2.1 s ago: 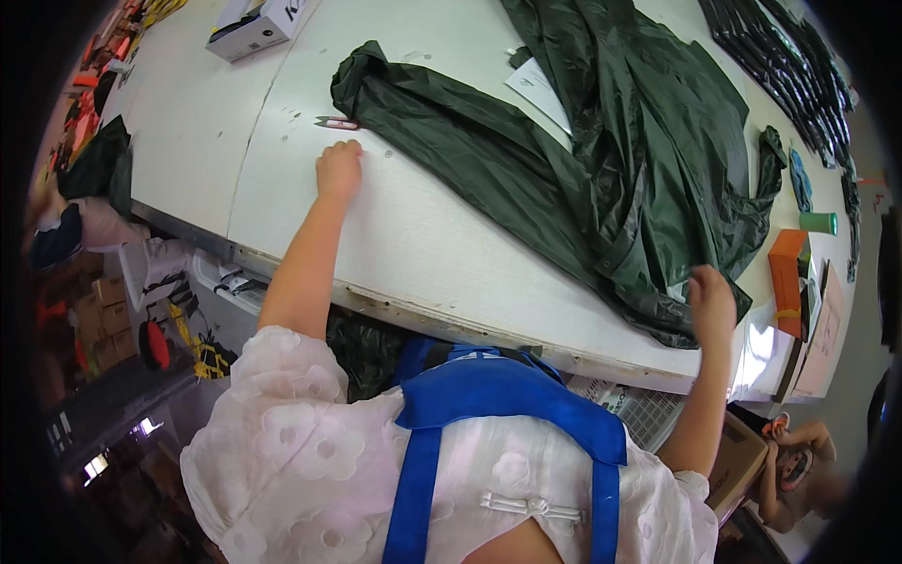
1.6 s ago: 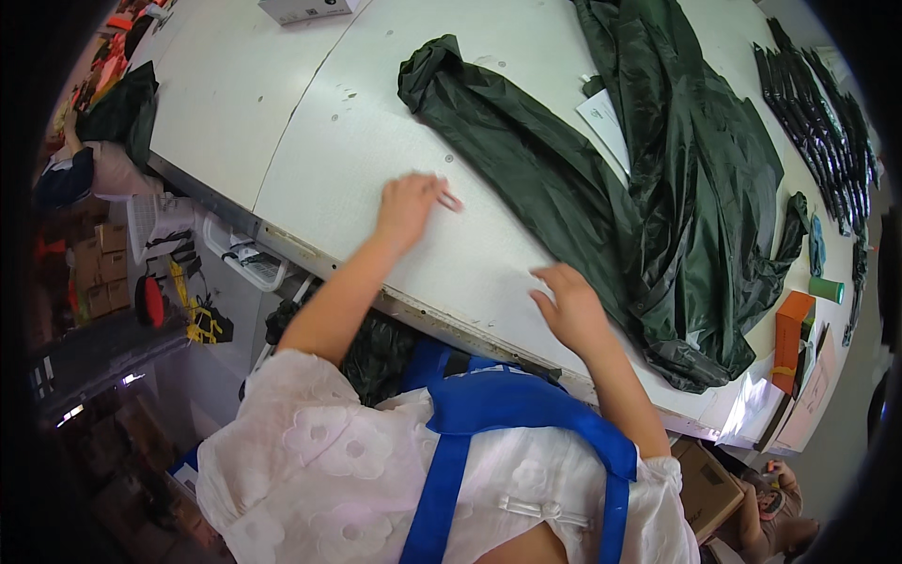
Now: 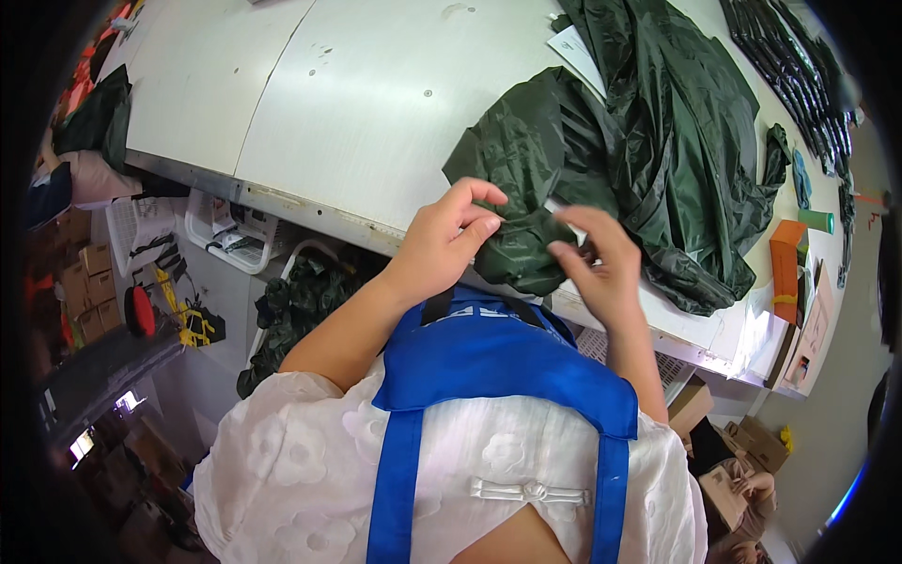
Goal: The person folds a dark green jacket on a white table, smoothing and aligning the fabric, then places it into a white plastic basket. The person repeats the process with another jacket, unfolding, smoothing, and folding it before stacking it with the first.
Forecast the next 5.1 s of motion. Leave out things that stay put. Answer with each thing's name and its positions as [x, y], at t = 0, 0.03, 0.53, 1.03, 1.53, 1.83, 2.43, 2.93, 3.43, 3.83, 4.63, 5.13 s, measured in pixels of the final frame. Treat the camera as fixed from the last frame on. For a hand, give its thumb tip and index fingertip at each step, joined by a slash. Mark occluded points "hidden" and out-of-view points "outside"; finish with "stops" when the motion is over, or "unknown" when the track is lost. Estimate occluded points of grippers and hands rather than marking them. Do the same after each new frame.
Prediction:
dark green jacket: [634, 162] [632, 163] [638, 163] [639, 166] [640, 169] [639, 171] [643, 169] [656, 161] [657, 145] [657, 147] [672, 132] [600, 120]
small red thread snips: [589, 255] [593, 252] [604, 270] [599, 270] [575, 269] [558, 273] [608, 281] hidden hidden hidden hidden hidden
left hand: [492, 224]/[492, 201] [494, 225]/[495, 203] [524, 274]/[535, 244] [522, 264]/[534, 244] [525, 270]/[538, 249] [527, 278]/[548, 250] [530, 277]/[551, 240] [476, 196]/[473, 185] [471, 181]/[448, 168] [453, 185]/[439, 162] [593, 27]/[546, 4] [420, 76]/[424, 55]
right hand: [550, 249]/[553, 227] [557, 244]/[560, 216] [559, 266]/[563, 241] [553, 263]/[561, 240] [567, 280]/[580, 249] [561, 285]/[572, 262] [562, 296]/[571, 243] [567, 268]/[592, 236] [563, 234]/[590, 210] [549, 229]/[576, 212] [730, 380]/[729, 371] [702, 419]/[702, 418]

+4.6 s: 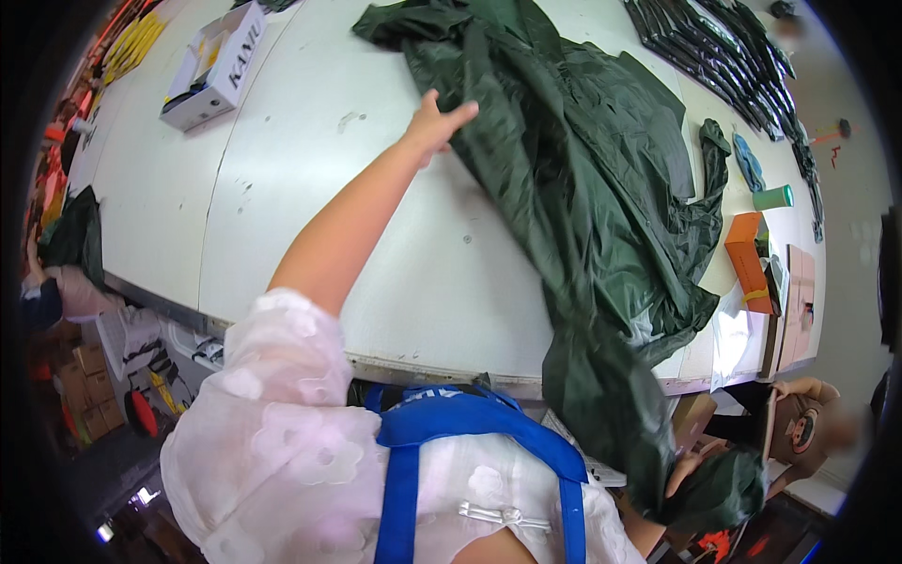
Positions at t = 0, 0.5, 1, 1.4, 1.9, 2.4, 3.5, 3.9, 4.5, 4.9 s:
dark green jacket: [578, 190] [507, 195] [486, 212] [462, 221] [475, 238] [473, 248] [479, 255] [480, 261] stops
small red thread snips: hidden hidden hidden hidden [569, 277] hidden hidden hidden [503, 352] [503, 369]
left hand: [470, 110]/[428, 93] [329, 202]/[329, 179] [438, 282]/[433, 267] [453, 331]/[456, 327] [446, 337]/[421, 310] [442, 341]/[435, 331] [443, 327]/[445, 319] [436, 329]/[437, 318] [441, 338]/[425, 333] [459, 360]/[435, 328]
right hand: [692, 415]/[692, 404] [687, 443]/[689, 441] [524, 229]/[531, 219] [542, 250]/[521, 216] [557, 271]/[539, 264] [492, 309]/[491, 280] [479, 314]/[480, 310] [516, 328]/[518, 325] [504, 348]/[487, 336] [491, 368]/[481, 349]

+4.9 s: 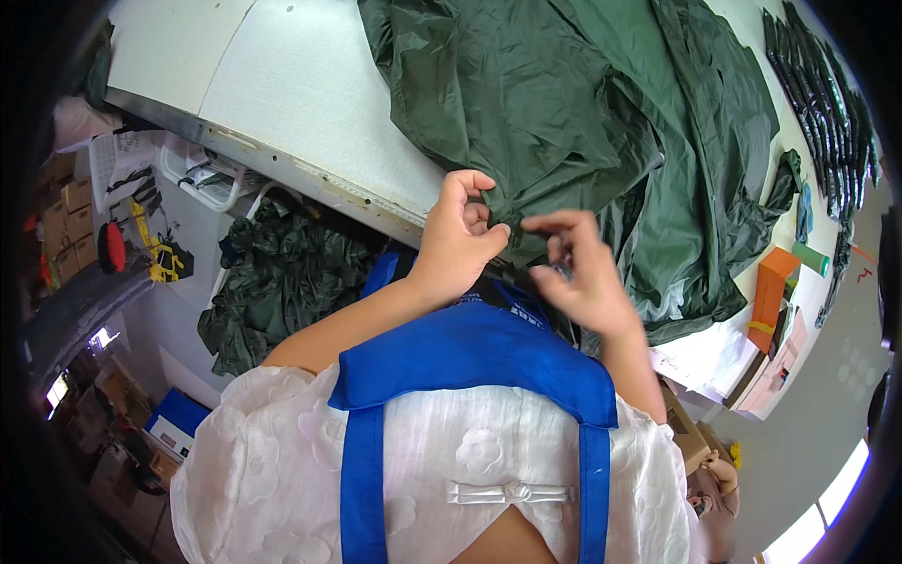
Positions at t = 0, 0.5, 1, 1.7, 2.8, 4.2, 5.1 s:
dark green jacket: [581, 141] [582, 146] [583, 149] [582, 149] [588, 142] [567, 118] [533, 110]
small red thread snips: [562, 265] [556, 237] [548, 235] [542, 233] [553, 209] hidden hidden
left hand: [508, 235]/[495, 185] [510, 242]/[502, 183] [511, 243]/[502, 182] [515, 244]/[507, 184] [510, 251]/[506, 186] [382, 54]/[353, 12] [464, 65]/[490, 28]
right hand: [548, 260]/[547, 230] [553, 252]/[554, 217] [548, 247]/[550, 219] [542, 243]/[547, 221] [543, 220]/[547, 195] [534, 280]/[538, 260] [631, 204]/[636, 193]

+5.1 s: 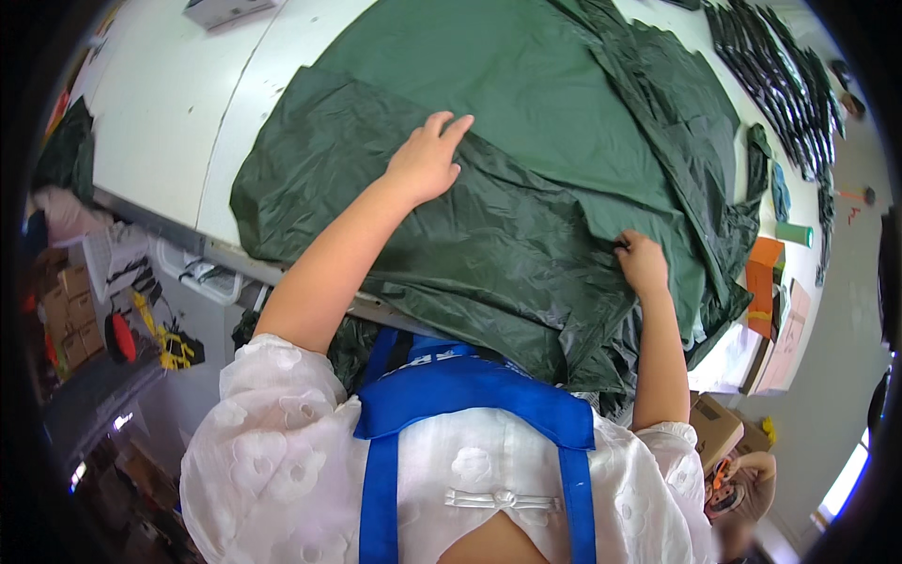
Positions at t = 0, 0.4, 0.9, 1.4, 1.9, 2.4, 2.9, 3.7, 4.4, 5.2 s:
dark green jacket: [514, 183] [524, 184] [517, 193] [567, 169] [546, 212] [550, 235] [558, 260] [545, 249] [591, 253] [612, 285]
left hand: [448, 162]/[465, 120] [418, 193]/[431, 188] [416, 224]/[423, 210] [550, 119]/[542, 121] [443, 214]/[412, 154] [422, 267]/[382, 201] [530, 282]/[550, 236] [547, 287]/[560, 259] [643, 249]/[648, 242] [675, 274]/[682, 284]
right hand: [616, 252]/[620, 240] [619, 331]/[612, 314] [641, 209]/[649, 190] [639, 238]/[642, 230] [582, 225]/[612, 230] [653, 293]/[651, 267] [645, 323]/[645, 292] [715, 194]/[720, 201] [689, 299]/[679, 289] [721, 343]/[732, 330]

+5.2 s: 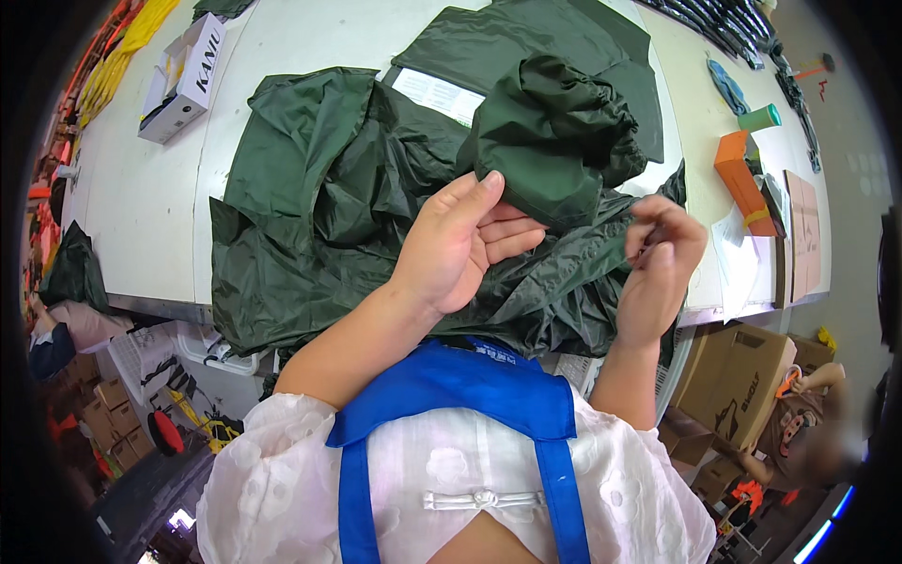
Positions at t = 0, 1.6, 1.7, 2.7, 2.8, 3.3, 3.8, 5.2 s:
small red thread snips: hidden [573, 233] [573, 233] [709, 214] [709, 207] [631, 192] [672, 161] [650, 226]
left hand: [491, 172]/[524, 182] [483, 163]/[517, 168] [482, 163]/[518, 167] [474, 161]/[508, 157] [468, 162]/[504, 156] [502, 177]/[500, 152] [472, 186]/[488, 156] [455, 198]/[454, 162]
right hand: [633, 230]/[641, 208] [560, 243]/[581, 225] [561, 241]/[580, 225] [695, 196]/[686, 196] [696, 190]/[689, 186] [608, 198]/[636, 174] [653, 179]/[657, 154] [613, 222]/[608, 222]

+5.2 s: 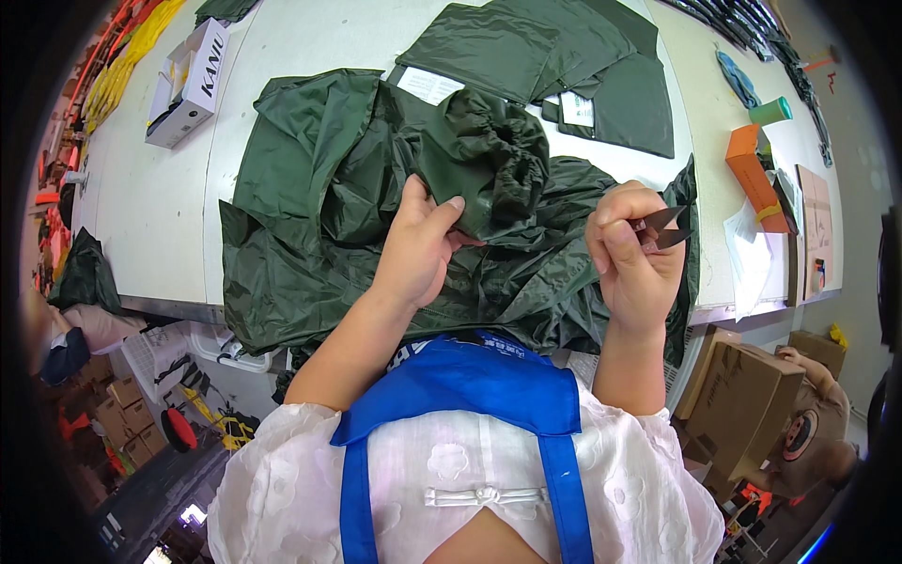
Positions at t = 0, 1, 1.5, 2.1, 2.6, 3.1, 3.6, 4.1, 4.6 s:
dark green jacket: [423, 219] [399, 217] [392, 211] [364, 206] [342, 212] [375, 227] [333, 237] [323, 250] [364, 239]
left hand: [458, 201]/[456, 164] [370, 185]/[376, 168] [373, 170]/[376, 135] [303, 168]/[312, 137] [296, 122]/[280, 104] [231, 127]/[237, 120] [373, 281]/[371, 269] [399, 253]/[395, 227] [390, 246]/[390, 249]
right hand: [613, 225]/[608, 225] [443, 252]/[455, 238] [480, 113]/[494, 107] [615, 99]/[643, 86] [398, 82]/[394, 101] [470, 30]/[483, 35] [356, 256]/[332, 262] [358, 228]/[352, 222] [413, 207]/[414, 203]

